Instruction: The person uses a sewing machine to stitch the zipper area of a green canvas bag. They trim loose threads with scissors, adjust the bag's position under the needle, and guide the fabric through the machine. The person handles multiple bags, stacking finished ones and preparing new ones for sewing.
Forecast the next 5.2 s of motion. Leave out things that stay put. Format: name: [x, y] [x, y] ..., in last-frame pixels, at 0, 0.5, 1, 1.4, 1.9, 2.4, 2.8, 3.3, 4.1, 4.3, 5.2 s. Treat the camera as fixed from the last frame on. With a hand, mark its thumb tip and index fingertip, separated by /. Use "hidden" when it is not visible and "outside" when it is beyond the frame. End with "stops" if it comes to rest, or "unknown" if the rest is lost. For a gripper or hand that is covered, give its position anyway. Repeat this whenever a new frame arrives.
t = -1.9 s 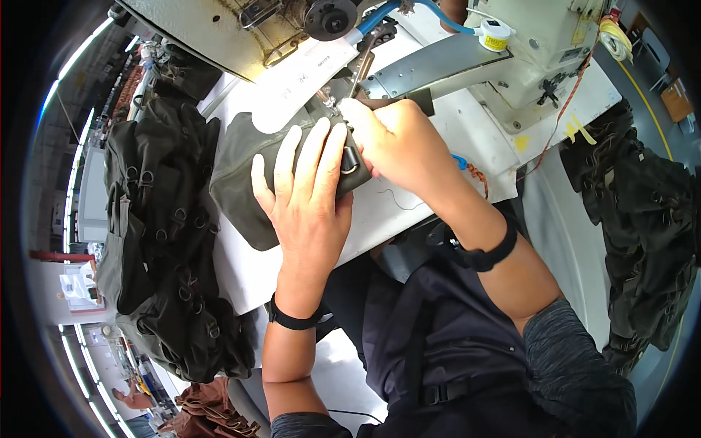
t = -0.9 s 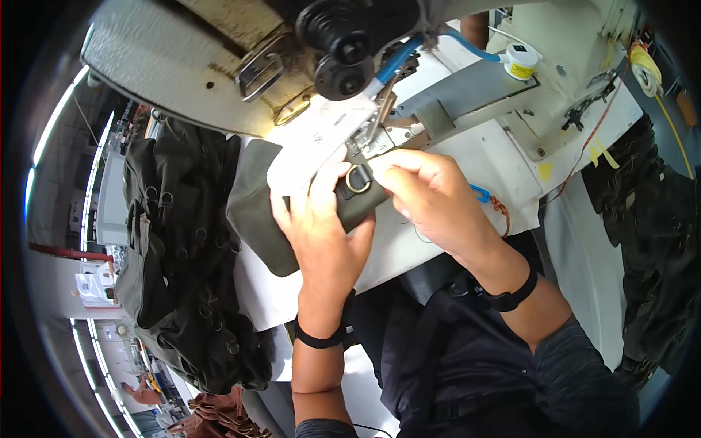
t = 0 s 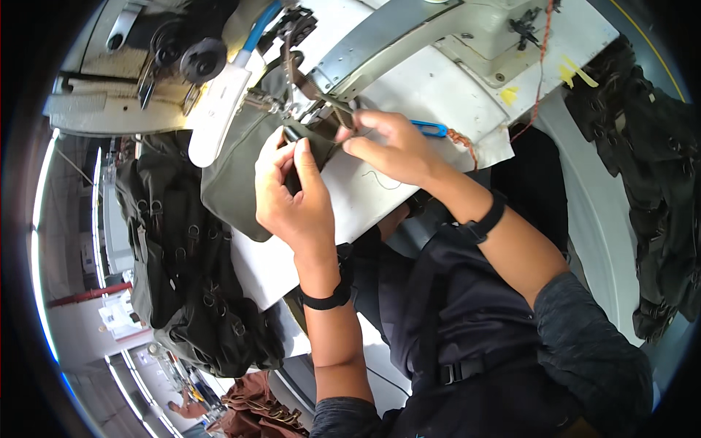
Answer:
green canvas zipper bag: [252, 170] [247, 177] [241, 181] [234, 174] [242, 164] [240, 168] [232, 158] [233, 151] [234, 154] [235, 155] [240, 159]
left hand: [302, 143]/[296, 149] [301, 146]/[297, 147] [291, 135]/[284, 136] [279, 118]/[277, 119] [323, 174]/[294, 143] [311, 182]/[300, 140] [310, 175]/[296, 130] [297, 175]/[298, 130] [303, 171]/[300, 132] [303, 178]/[301, 132] [301, 170]/[302, 134]
right hand: [346, 143]/[339, 136] [336, 167]/[341, 160] [321, 147]/[326, 152] [310, 128]/[323, 141] [321, 150]/[320, 154] [322, 139]/[318, 146] [314, 113]/[343, 133] [330, 95]/[329, 98] [315, 105]/[313, 93] [318, 104]/[316, 98] [310, 99]/[311, 96]

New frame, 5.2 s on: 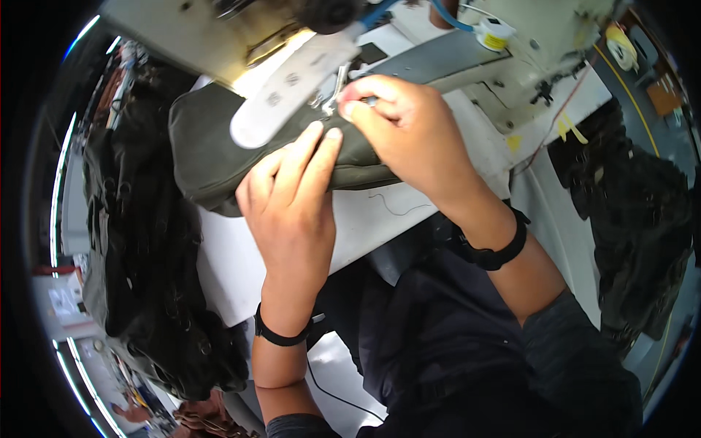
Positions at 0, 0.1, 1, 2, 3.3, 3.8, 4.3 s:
green canvas zipper bag: [252, 153] [257, 154] [243, 157] [314, 141] [257, 113] [255, 107] [328, 124]
left hand: [317, 181]/[332, 141] [313, 187]/[334, 137] [318, 186]/[334, 139] [316, 168]/[298, 118] [334, 155]/[331, 122] [315, 162]/[324, 128] [304, 171]/[321, 131]
right hand: [351, 105]/[348, 103] [348, 106]/[349, 107] [353, 104]/[350, 107] [331, 186]/[330, 141] unknown

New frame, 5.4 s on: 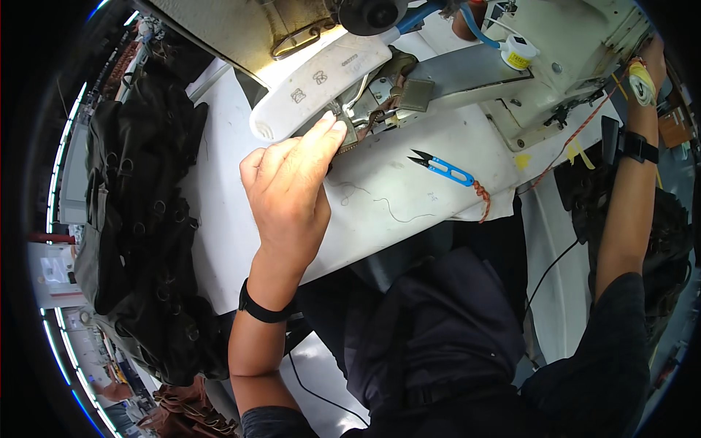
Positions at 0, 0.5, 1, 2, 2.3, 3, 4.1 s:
green canvas zipper bag: [345, 134] [343, 134] [270, 97] [342, 130] [277, 100] [303, 119] [267, 99]

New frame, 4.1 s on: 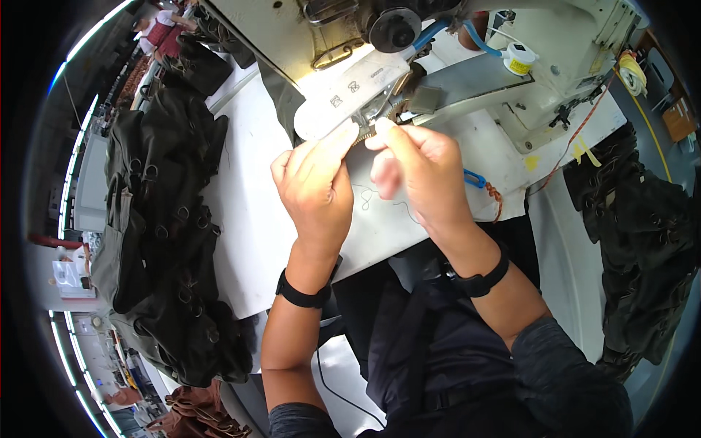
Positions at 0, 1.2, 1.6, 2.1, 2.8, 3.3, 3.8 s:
green canvas zipper bag: [294, 109] [341, 133] [339, 132] [289, 79] [297, 90] [252, 121] [254, 187]
blue thread snips: [472, 178] [472, 178] [472, 178] [472, 178] [472, 178] [455, 164] [382, 184]
left hand: [335, 155]/[352, 134] [348, 160]/[334, 110] [352, 161]/[343, 89] [345, 144]/[351, 94] [341, 118]/[354, 85] [298, 112]/[295, 91] [315, 224]/[315, 192]

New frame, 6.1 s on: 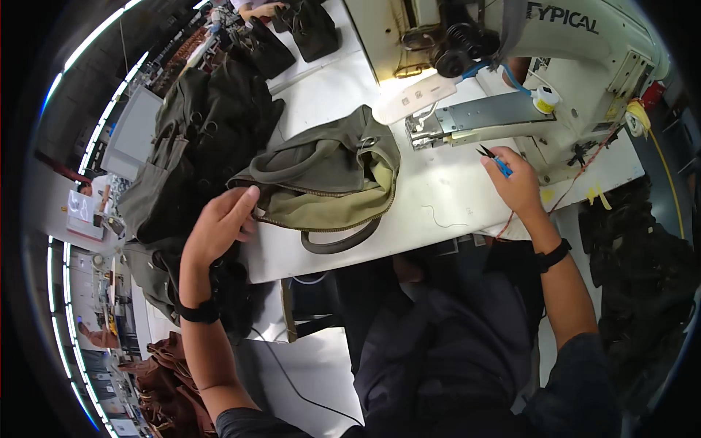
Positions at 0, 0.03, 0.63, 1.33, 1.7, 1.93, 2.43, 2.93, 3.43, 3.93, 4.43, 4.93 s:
green canvas zipper bag: [323, 181] [322, 180] [314, 190] [313, 179] [321, 189] [299, 191] [299, 198] [297, 197] [299, 202] [322, 199] [306, 127] outside
blue thread snips: [498, 163] [499, 163] [498, 162] [502, 161] [501, 161] [501, 161] [501, 161] [501, 162] [501, 164] [493, 167] [491, 173] [499, 178]
left hand: [258, 196]/[253, 195] [259, 200]/[248, 197] [246, 128]/[247, 146] [249, 153]/[247, 162] [284, 255]/[276, 225] [260, 226]/[249, 229] [286, 249]/[263, 214] [300, 254]/[285, 232] [306, 278]/[257, 239] [285, 241]/[283, 249] [262, 116]/[241, 132] outside

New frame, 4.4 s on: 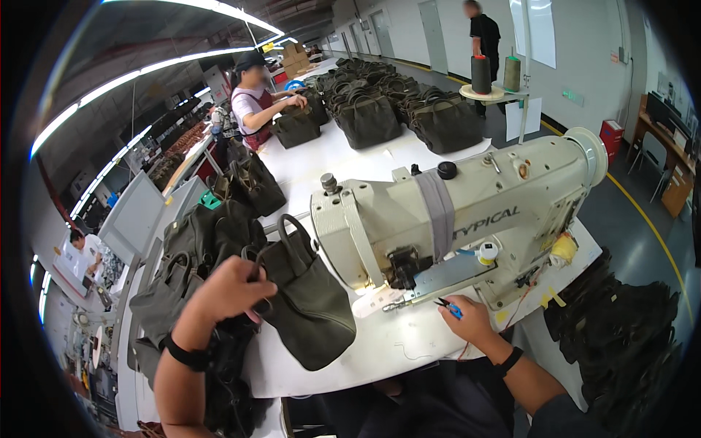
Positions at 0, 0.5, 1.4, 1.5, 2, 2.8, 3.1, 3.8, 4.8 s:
green canvas zipper bag: [307, 301] [298, 152] [284, 142] [284, 142] hidden hidden hidden hidden hidden
green canvas bag with yellow sticker: hidden hidden [185, 292] [186, 282] [139, 236] [356, 368] [341, 351] [304, 388] [304, 329]
left hand: [273, 287]/[258, 297] [259, 132]/[235, 120] [193, 316]/[171, 297] [186, 306]/[176, 299] [75, 221]/[83, 223] [365, 340]/[357, 325] [339, 302]/[318, 295] [224, 352]/[224, 337] [279, 388]/[281, 378]
right hand: [441, 310]/[448, 300] [446, 313]/[452, 305] [443, 298]/[448, 291] [443, 299]/[448, 292] [441, 304]/[448, 296] [440, 301]/[446, 293] [443, 300]/[449, 290] [444, 302]/[449, 293] [409, 412]/[406, 395]

